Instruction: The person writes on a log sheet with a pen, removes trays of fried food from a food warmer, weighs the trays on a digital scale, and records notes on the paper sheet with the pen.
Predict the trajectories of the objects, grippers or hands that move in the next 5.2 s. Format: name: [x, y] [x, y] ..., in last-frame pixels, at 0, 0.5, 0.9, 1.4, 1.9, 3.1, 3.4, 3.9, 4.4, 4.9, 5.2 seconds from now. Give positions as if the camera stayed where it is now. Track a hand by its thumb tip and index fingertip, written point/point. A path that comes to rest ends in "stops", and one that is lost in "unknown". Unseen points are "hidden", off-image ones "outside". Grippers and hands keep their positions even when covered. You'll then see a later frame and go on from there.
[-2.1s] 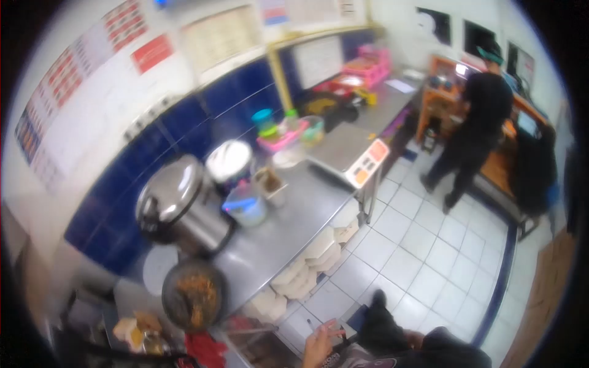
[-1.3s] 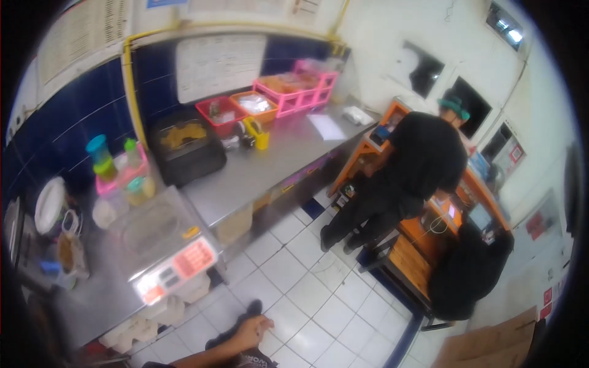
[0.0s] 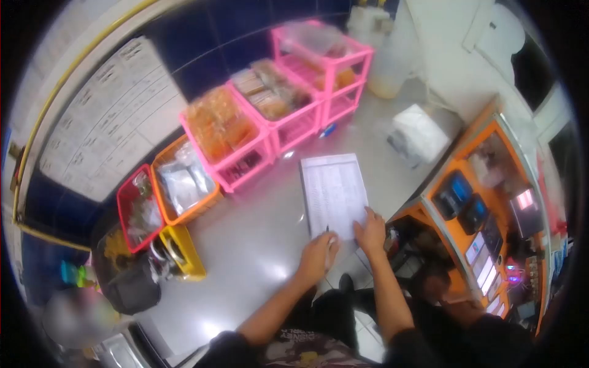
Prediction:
ballpoint pen: [328, 245] [330, 228] [327, 208] [307, 195] [312, 197] [310, 198] [309, 197] [311, 197] [309, 197] [341, 206] [344, 207]
white paper log sheet: [334, 196] [323, 205] [326, 200] [324, 205] stops
left hand: [338, 243]/[333, 238] [333, 216]/[331, 208] [336, 203]/[333, 196] [315, 181]/[310, 183] [318, 186]/[313, 185] [316, 186]/[310, 185] [314, 185]/[309, 185] [316, 185]/[311, 184] [314, 185]/[308, 185] [346, 195]/[343, 191] [352, 196]/[348, 195]
right hand: [357, 224]/[368, 209] [367, 180]/[373, 172] [360, 176]/[365, 168] [361, 177]/[366, 174] stops

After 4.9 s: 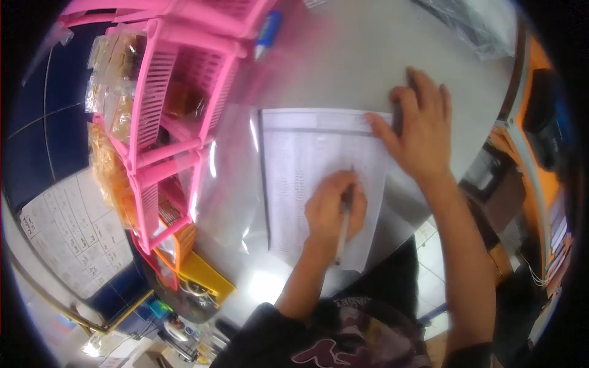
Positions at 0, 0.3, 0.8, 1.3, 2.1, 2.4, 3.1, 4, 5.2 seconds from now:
ballpoint pen: [345, 219] [353, 213] [345, 215] [284, 204] [350, 216] [356, 216] [346, 218] [339, 278] [338, 278]
left hand: [353, 180]/[345, 174] [370, 173]/[361, 173] [362, 176]/[353, 177] [285, 167]/[280, 173] [361, 177]/[352, 178] [370, 175]/[361, 178] [363, 179]/[354, 181] [337, 255]/[328, 250] [337, 252]/[328, 249]

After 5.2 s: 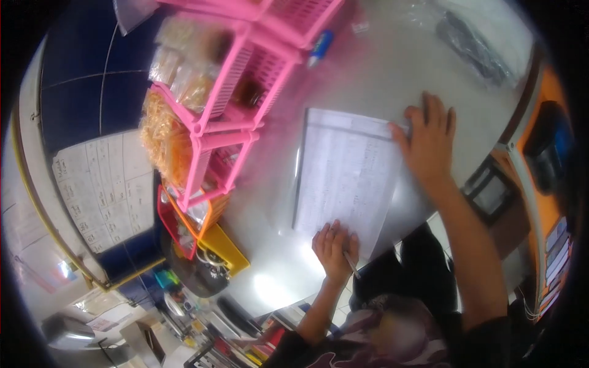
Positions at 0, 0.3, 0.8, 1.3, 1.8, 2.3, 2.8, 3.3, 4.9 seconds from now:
ballpoint pen: [348, 258] [354, 239] [341, 213] [364, 209] [366, 207] [366, 203] [345, 199] [336, 186] hidden
left hand: [351, 235]/[344, 230] [364, 210]/[359, 199] [357, 183]/[350, 181] [380, 179]/[371, 179] [384, 179]/[376, 178] [384, 175]/[376, 175] [366, 171]/[360, 174] [345, 157]/[337, 157] unknown

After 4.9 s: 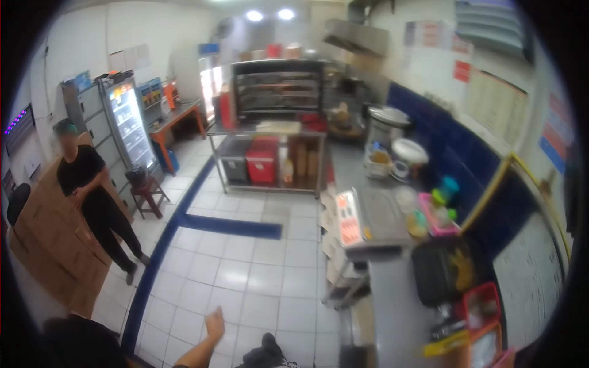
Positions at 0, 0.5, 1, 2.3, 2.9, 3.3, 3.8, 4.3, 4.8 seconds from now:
ballpoint pen: hidden [266, 256] hidden [303, 203] [327, 304] outside outside outside outside

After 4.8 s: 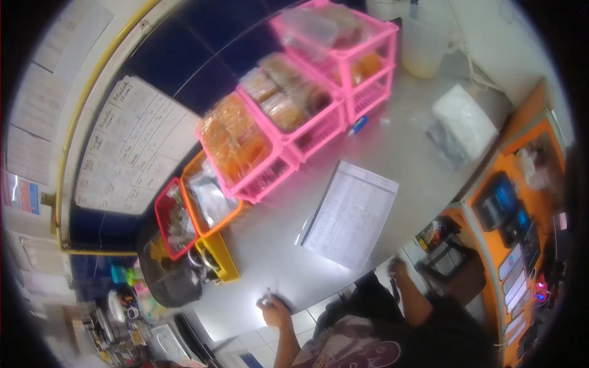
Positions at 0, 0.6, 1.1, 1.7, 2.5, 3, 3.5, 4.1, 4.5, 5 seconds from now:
ballpoint pen: [269, 297] [254, 297] [253, 296] [252, 296] [253, 294] [252, 295] [253, 294] [251, 296] [252, 295] [248, 300]
left hand: [271, 297]/[262, 299] [255, 296]/[258, 305] [257, 294]/[260, 304] [257, 294]/[260, 305] [260, 290]/[260, 302] [256, 294]/[260, 306] [260, 292]/[259, 303] [261, 296]/[257, 302] [258, 292]/[257, 304] [261, 299]/[256, 308]
right hand: [394, 258]/[388, 261] [443, 197]/[442, 212] [445, 195]/[440, 211] stops

